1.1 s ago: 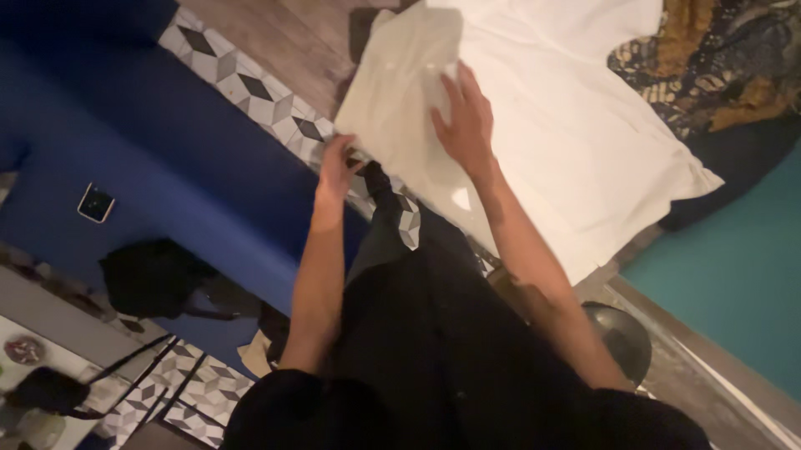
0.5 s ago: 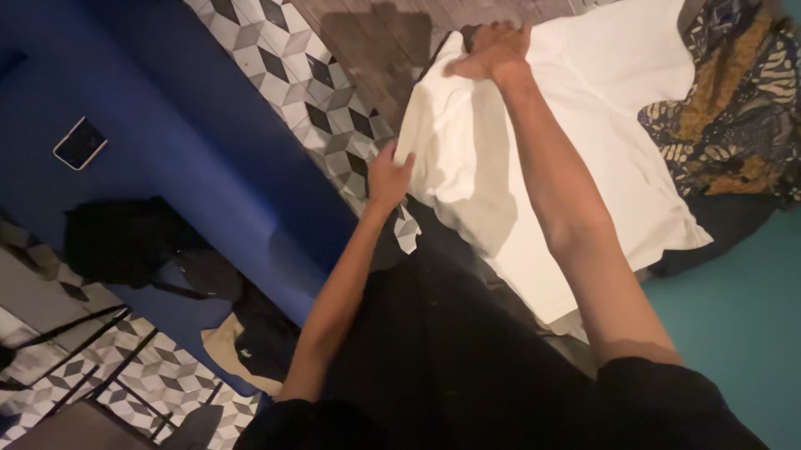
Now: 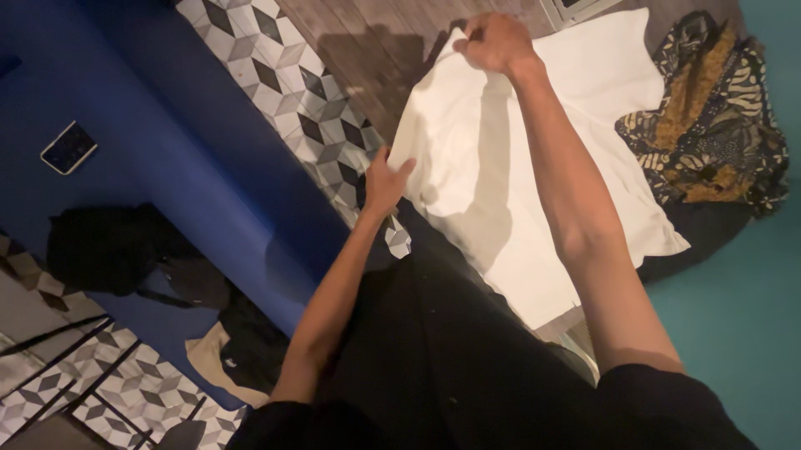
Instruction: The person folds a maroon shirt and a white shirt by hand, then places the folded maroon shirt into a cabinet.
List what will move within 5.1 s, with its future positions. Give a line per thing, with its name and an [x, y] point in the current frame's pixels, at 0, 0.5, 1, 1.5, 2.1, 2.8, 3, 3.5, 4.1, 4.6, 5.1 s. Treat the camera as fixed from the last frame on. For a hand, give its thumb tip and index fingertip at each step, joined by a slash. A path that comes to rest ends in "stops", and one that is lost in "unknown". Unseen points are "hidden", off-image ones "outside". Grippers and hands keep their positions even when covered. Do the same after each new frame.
white T-shirt: [528, 162] [532, 158] [553, 149] [547, 137] [561, 145] [589, 133] [584, 131] [572, 124] [553, 136] stops
left hand: [412, 159]/[393, 146] [399, 150]/[389, 143] [416, 145]/[373, 119] [498, 96]/[520, 49] [526, 51]/[541, 3] [550, 96]/[562, 49] [527, 118]/[531, 75] [518, 117]/[527, 74] [414, 191]/[390, 173] [429, 148]/[417, 135] [411, 112]/[401, 90]
right hand: [457, 52]/[469, 46] [555, 118]/[590, 97] [587, 231]/[628, 230] [588, 242]/[622, 250] [626, 222]/[660, 223] [638, 219]/[670, 222] [644, 217]/[677, 220] [654, 214]/[686, 219] [645, 213]/[676, 218] [650, 220]/[683, 227] [650, 218]/[681, 226]

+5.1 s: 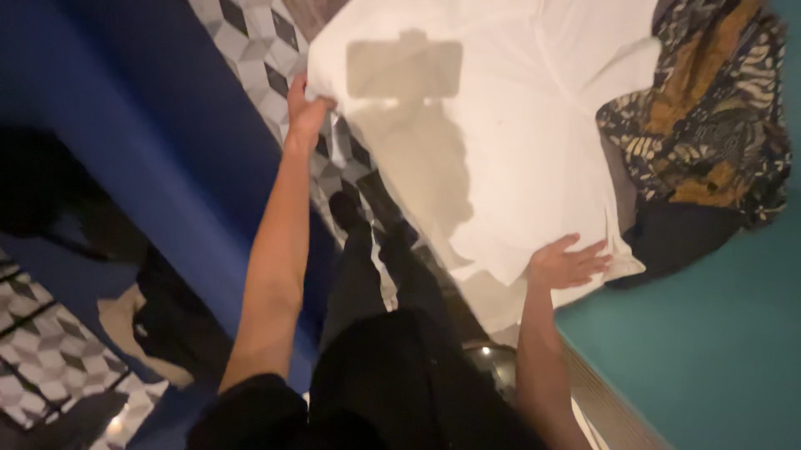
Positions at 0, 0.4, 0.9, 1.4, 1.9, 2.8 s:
white T-shirt: [488, 138] [475, 126] [475, 125] [471, 129] [457, 126] [425, 150]
left hand: [331, 102]/[319, 75] [328, 129]/[316, 106] [318, 135]/[309, 126] [313, 200]/[309, 193] [294, 199]/[292, 184] [292, 171]/[271, 158]
right hand: [576, 234]/[606, 243] [552, 194]/[605, 196] [518, 75]/[570, 45] [517, 65]/[569, 36] [473, 109]/[518, 62] [305, 227]/[322, 203]

